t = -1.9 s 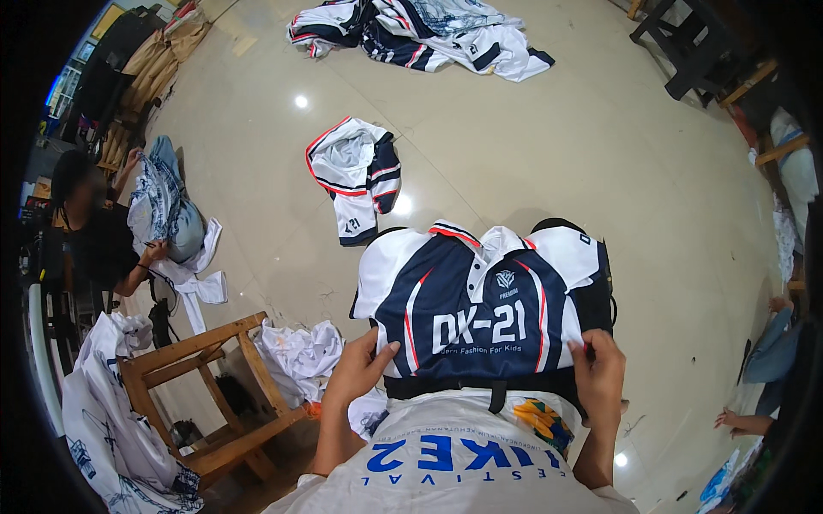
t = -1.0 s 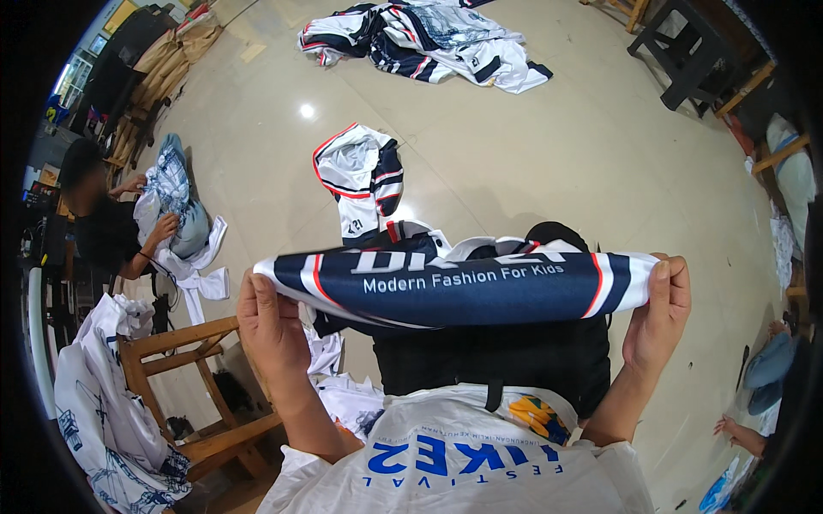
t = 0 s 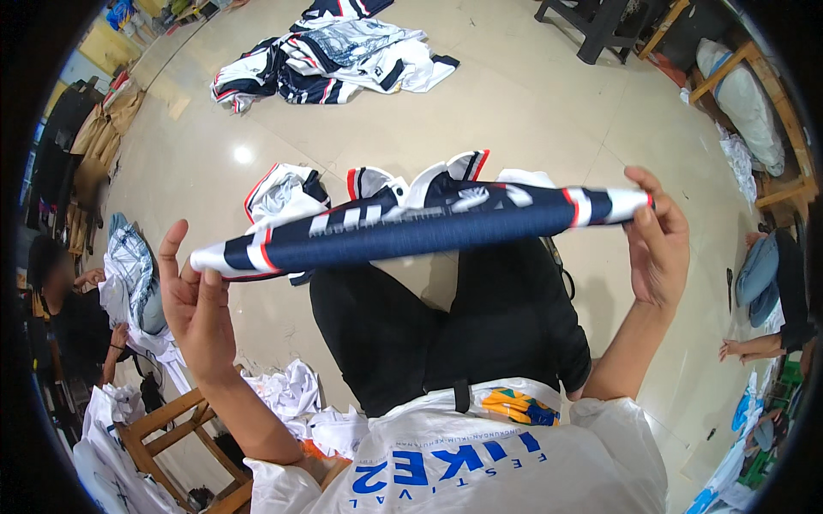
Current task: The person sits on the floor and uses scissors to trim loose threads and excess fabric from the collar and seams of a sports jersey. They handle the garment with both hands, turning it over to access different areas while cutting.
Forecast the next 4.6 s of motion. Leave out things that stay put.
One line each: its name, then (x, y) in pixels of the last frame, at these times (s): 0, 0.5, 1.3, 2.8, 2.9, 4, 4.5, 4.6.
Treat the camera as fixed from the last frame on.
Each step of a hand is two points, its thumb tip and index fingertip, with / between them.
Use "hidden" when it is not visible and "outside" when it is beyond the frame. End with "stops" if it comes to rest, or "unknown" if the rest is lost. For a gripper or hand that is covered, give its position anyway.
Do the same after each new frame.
navy and white DK-21 jersey: (422, 221) (449, 150) (467, 145) stops
navy and white DK-21 jersey: (288, 198) (288, 198) (284, 208) (468, 319) (466, 316) (443, 328) (388, 369) (374, 355)
left hand: (211, 269)/(196, 232) (304, 104)/(307, 95) (313, 213)/(294, 200) (382, 312)/(421, 302) (377, 312)/(415, 300) (397, 336)/(419, 295) (272, 354)/(284, 301) (273, 351)/(285, 290)
right hand: (643, 204)/(645, 208) (596, 107)/(594, 94) (560, 230)/(566, 226) (526, 290)/(498, 274) (535, 285)/(505, 269) (456, 319)/(446, 299) (451, 329)/(445, 320) (430, 324)/(414, 303)

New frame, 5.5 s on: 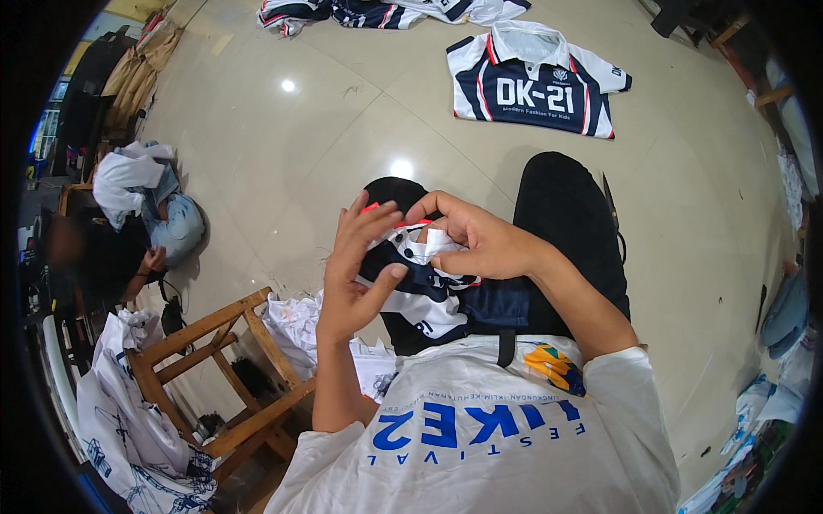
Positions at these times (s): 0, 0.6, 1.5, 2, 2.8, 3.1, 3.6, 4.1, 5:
navy and white DK-21 jersey: (424, 285) (430, 289) (438, 287) (446, 275) (449, 261) (444, 259) (434, 257) (444, 256) (448, 256)
large black scissors: (613, 221) (613, 221) (613, 221) (613, 221) (615, 221) (625, 237) (518, 248) (426, 291) (424, 294)
left hand: (405, 268)/(394, 217) (419, 261)/(414, 256) (421, 258)/(422, 252) (407, 237)/(411, 237) (391, 202)/(390, 205) (393, 203)/(390, 210) (368, 195)/(371, 201) (364, 207)/(367, 214) (371, 214)/(372, 219)
right hand: (437, 265)/(413, 226) (453, 277)/(411, 210) (459, 266)/(422, 207) (519, 215)/(511, 172) (620, 248)/(621, 244) (629, 256)/(630, 254) (540, 296)/(529, 315) (447, 330)/(459, 347) (444, 333)/(464, 354)

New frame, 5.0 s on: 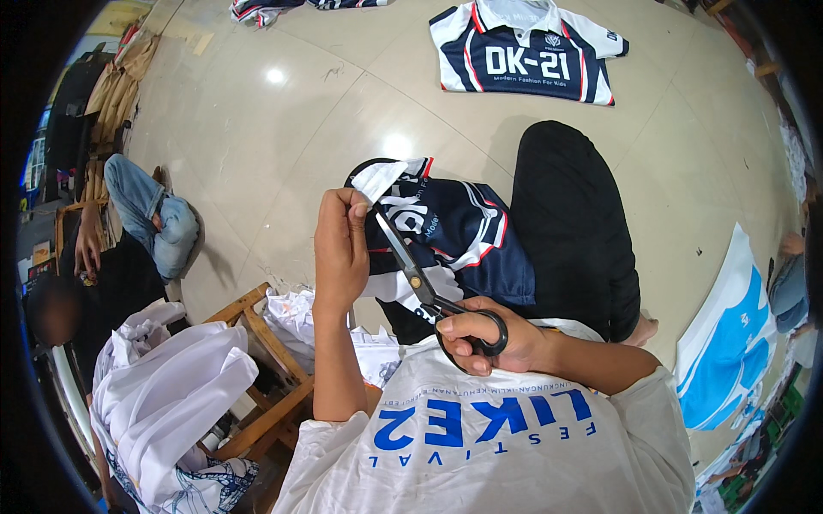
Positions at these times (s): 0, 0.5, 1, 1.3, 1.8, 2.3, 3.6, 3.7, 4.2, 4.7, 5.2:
navy and white DK-21 jersey: (444, 240) (426, 239) stops
large black scissors: (419, 283) (453, 261) (449, 276) (434, 290) (421, 284) (419, 282) (454, 253) (450, 261) (432, 285) (428, 284) (422, 281)
left hand: (357, 201)/(360, 206) (355, 213)/(352, 194) (364, 214)/(361, 205) (354, 210)/(356, 208) (347, 207)/(352, 208) (346, 205)/(352, 208) (373, 217)/(370, 207) (370, 216)/(367, 208) (354, 206)/(365, 209) (345, 206)/(360, 211) (338, 209)/(350, 211)
right hand: (443, 325)/(466, 346) (472, 316)/(482, 327) (465, 327)/(476, 331) (457, 336)/(469, 339) (449, 330)/(460, 335) (449, 326)/(459, 335) (470, 304)/(479, 314) (467, 310)/(475, 317) (454, 329)/(465, 333) stops

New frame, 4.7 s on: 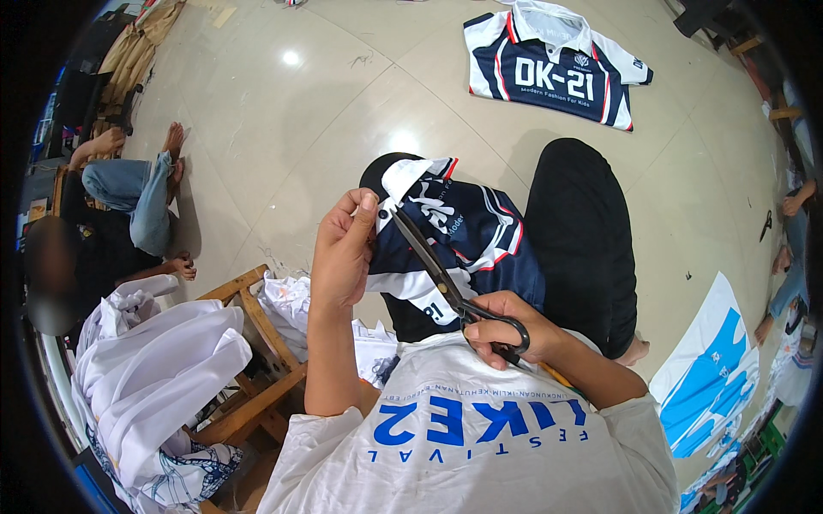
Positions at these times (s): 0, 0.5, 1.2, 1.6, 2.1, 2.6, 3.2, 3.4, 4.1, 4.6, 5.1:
navy and white DK-21 jersey: (450, 238) (450, 237) (448, 247) (449, 250) (463, 260) (446, 248) (454, 245) (455, 245) (438, 244) (443, 244) (449, 259)
large black scissors: (444, 284) (439, 280) (496, 207) (496, 185) (486, 181) (489, 259) (453, 291) (453, 288) (548, 196) (503, 169) (466, 174)
left hand: (368, 195)/(381, 202) (360, 197)/(371, 201) (428, 252)/(435, 251) (423, 259)/(426, 248) (414, 248)/(410, 254) (392, 217)/(393, 218) (388, 220)/(388, 220) (394, 224)/(394, 223) (303, 267)/(294, 253) (420, 203)/(417, 186) (435, 241)/(430, 220)
right hand: (468, 332)/(475, 339) (467, 330)/(474, 337) (458, 247)/(483, 240) (459, 226)/(481, 225) (456, 223)/(484, 222) (493, 315)/(500, 316) (466, 343)/(480, 348) (464, 341)/(481, 347) (529, 238)/(531, 248) (476, 220)/(494, 219) (448, 235)/(459, 224)

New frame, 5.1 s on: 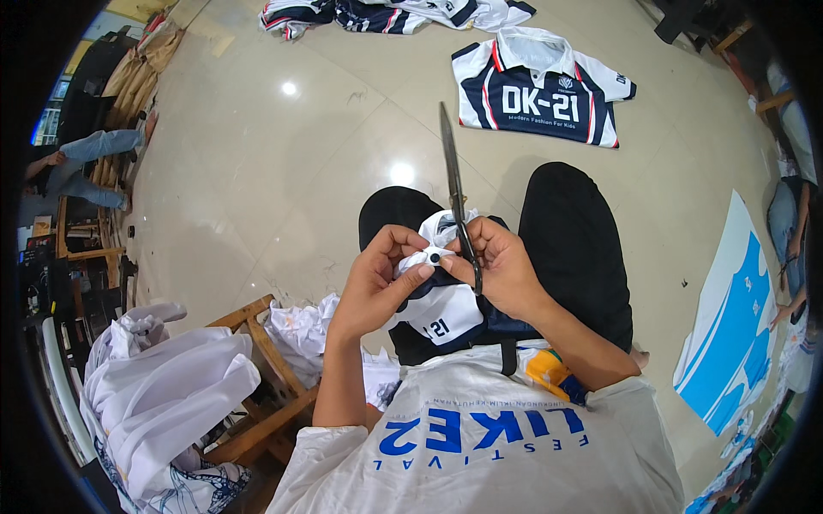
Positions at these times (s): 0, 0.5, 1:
large black scissors: (458, 206) (458, 205) (487, 191)
left hand: (432, 269)/(426, 250) (417, 260)/(410, 266) (397, 249)/(399, 253)
right hand: (444, 263)/(453, 252) (442, 266)/(454, 254) (466, 256)/(478, 254)

